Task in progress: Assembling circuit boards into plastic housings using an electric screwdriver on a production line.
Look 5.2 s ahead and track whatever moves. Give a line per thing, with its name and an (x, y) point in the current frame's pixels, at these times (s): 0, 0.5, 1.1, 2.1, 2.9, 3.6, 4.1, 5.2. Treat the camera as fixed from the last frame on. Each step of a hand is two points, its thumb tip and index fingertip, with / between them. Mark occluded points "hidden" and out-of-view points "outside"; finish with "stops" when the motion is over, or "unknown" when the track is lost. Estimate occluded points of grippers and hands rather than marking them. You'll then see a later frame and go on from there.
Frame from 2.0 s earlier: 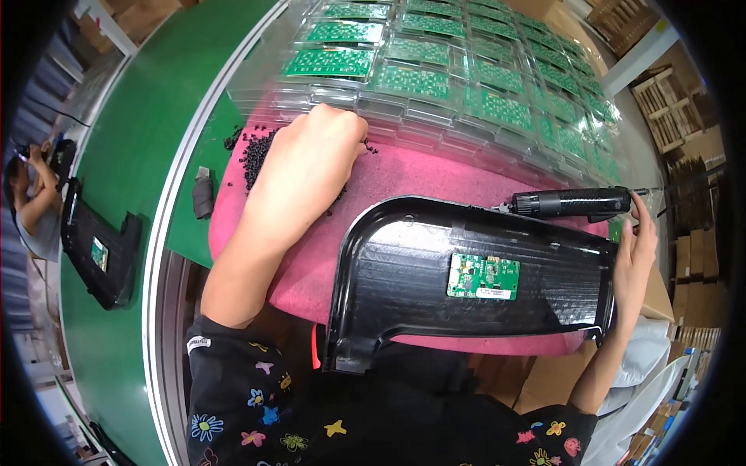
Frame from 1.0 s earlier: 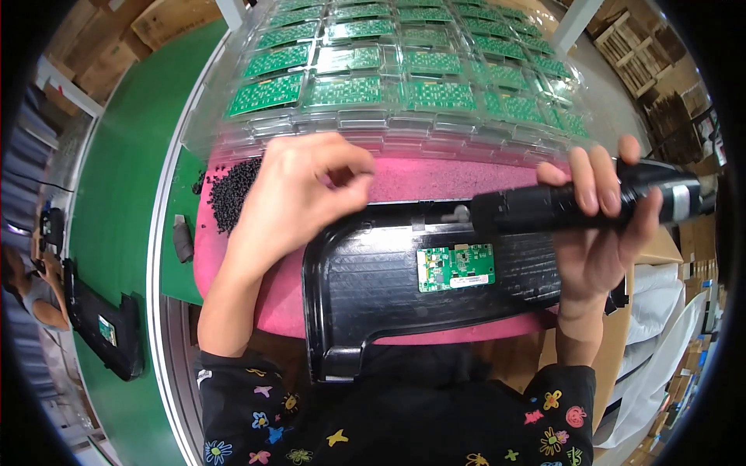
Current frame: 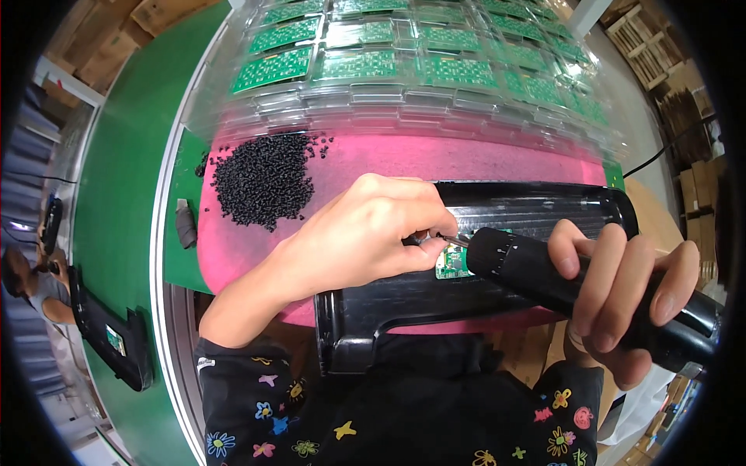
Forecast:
black electric screwdriver: (583, 291) (633, 245) (640, 210) (626, 227) (617, 245) (591, 214) (578, 224) (583, 172)
left hand: (433, 241)/(445, 227) (436, 229)/(445, 217) (447, 265)/(454, 244) (447, 257)/(451, 240) (446, 240)/(455, 220) (422, 183)/(423, 176) (431, 217)/(430, 204) (435, 238)/(431, 231)
right hand: (622, 401)/(669, 306) (672, 290)/(676, 217) (642, 213)/(634, 170) (688, 251)/(676, 185) (701, 299)/(699, 197) (600, 219)/(585, 158) (547, 246)/(559, 173) (488, 228)/(509, 176)

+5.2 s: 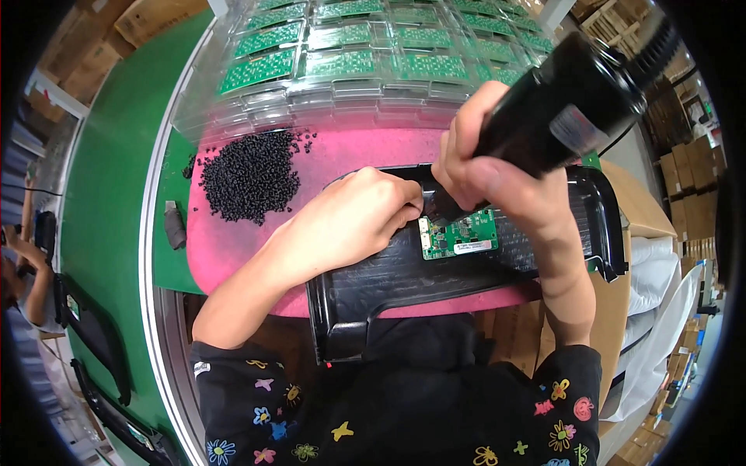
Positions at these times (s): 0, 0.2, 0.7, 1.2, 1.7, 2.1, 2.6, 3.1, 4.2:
black electric screwdriver: (530, 134) (547, 170) (577, 231) (559, 257) (551, 271) (582, 284) (618, 261) (604, 245) (561, 136)
left hand: (412, 215)/(407, 209) (412, 222)/(411, 210) (436, 237)/(439, 220) (427, 209)/(402, 209) (423, 235)/(416, 220) (436, 258)/(432, 234) (445, 388)/(494, 362) (481, 421)/(493, 401) (394, 196)/(385, 175)
right hand: (458, 170)/(469, 136) (482, 196)/(493, 156) (654, 275)/(639, 207) (512, 320)/(528, 253) (493, 350)/(509, 279) (631, 355)/(641, 279) (641, 289)/(636, 237) (620, 264)/(611, 215) (611, 155)/(598, 146)

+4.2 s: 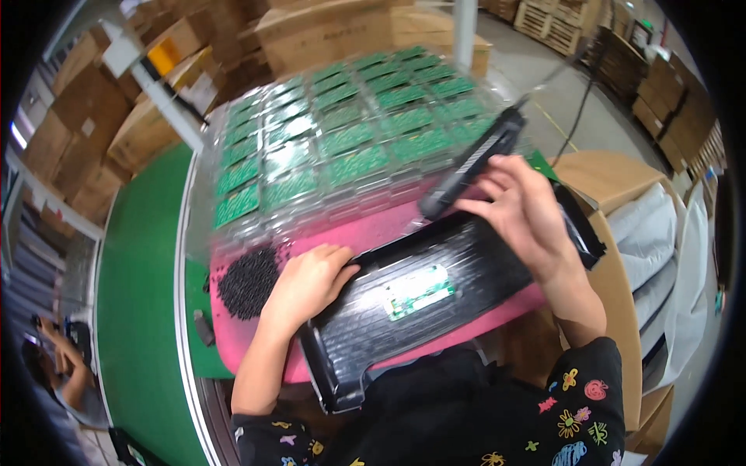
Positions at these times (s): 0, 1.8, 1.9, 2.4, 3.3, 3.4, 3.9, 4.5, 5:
black electric screwdriver: (472, 165) (447, 178) stops
black plastic housing: (420, 291) hidden hidden (124, 407) stops
green circuit board: (418, 291) hidden hidden (128, 408) stops
black plastic housing: hidden (663, 185) (666, 187) (457, 293) (413, 293) (390, 300) stops
green circuit board: hidden hidden hidden hidden (271, 110) (281, 103) (384, 224) (385, 298) (386, 296)
left hand: (356, 272)/(345, 259) (148, 317)/(113, 303) (157, 313)/(122, 293) (368, 288)/(367, 250) (345, 255)/(334, 246) (328, 240)/(311, 225) (347, 274)/(339, 219) (345, 319)/(345, 282) (348, 317)/(349, 279)
right hand: (499, 159)/(490, 158) (665, 186)/(672, 182) (667, 188)/(675, 182) (535, 308)/(530, 302) (286, 121)/(273, 80) (281, 121)/(283, 66) (401, 248)/(401, 163) (425, 302)/(410, 262) (427, 296)/(409, 258)

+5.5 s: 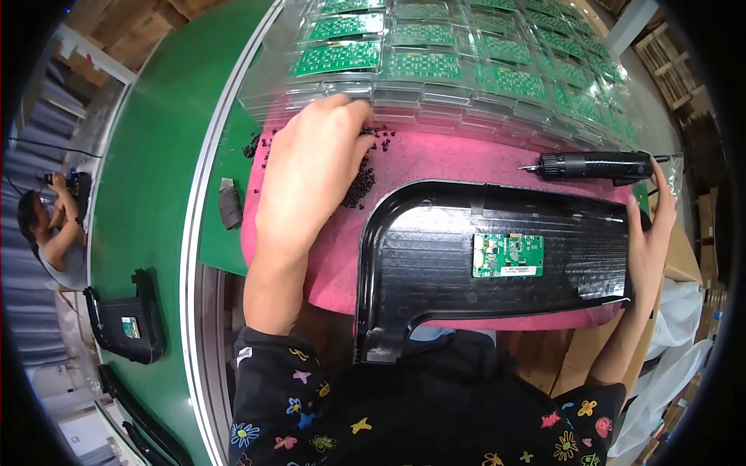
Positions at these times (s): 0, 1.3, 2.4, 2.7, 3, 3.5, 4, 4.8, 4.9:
black electric screwdriver: (594, 167) (633, 207) (635, 201) (654, 203) (649, 205) (642, 199) (636, 243) (612, 233) (609, 231)
left hand: (367, 139)/(368, 122) (484, 186)/(487, 182) (484, 188)/(495, 180) (491, 226)/(491, 212) (483, 256)/(486, 236) (471, 254)/(468, 239) (487, 241)/(489, 224) (481, 236)/(480, 214) (480, 233)/(478, 213)
right hand: (637, 195)/(650, 165) (686, 257)/(688, 182) (677, 248)/(678, 173) (692, 215)/(663, 178) (673, 212)/(648, 177) (635, 196)/(623, 169) unknown

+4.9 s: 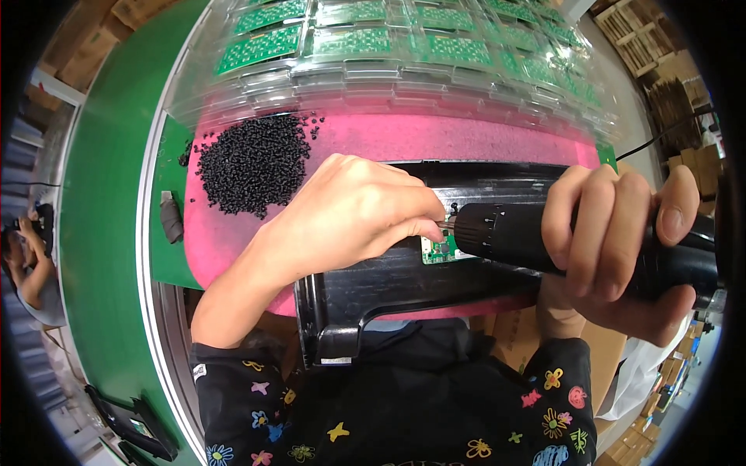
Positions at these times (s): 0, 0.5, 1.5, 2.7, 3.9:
black electric screwdriver: (579, 245) (570, 202) (582, 236) (575, 291) (633, 303)
left hand: (429, 233)/(424, 212) (422, 171)/(402, 177) (422, 226)/(413, 205) (430, 199)/(435, 188) (444, 263)/(454, 222)
right hand: (677, 328)/(678, 220) (600, 223)/(558, 145) (648, 278)/(608, 184) (554, 382)/(545, 276) (668, 366)/(671, 276)

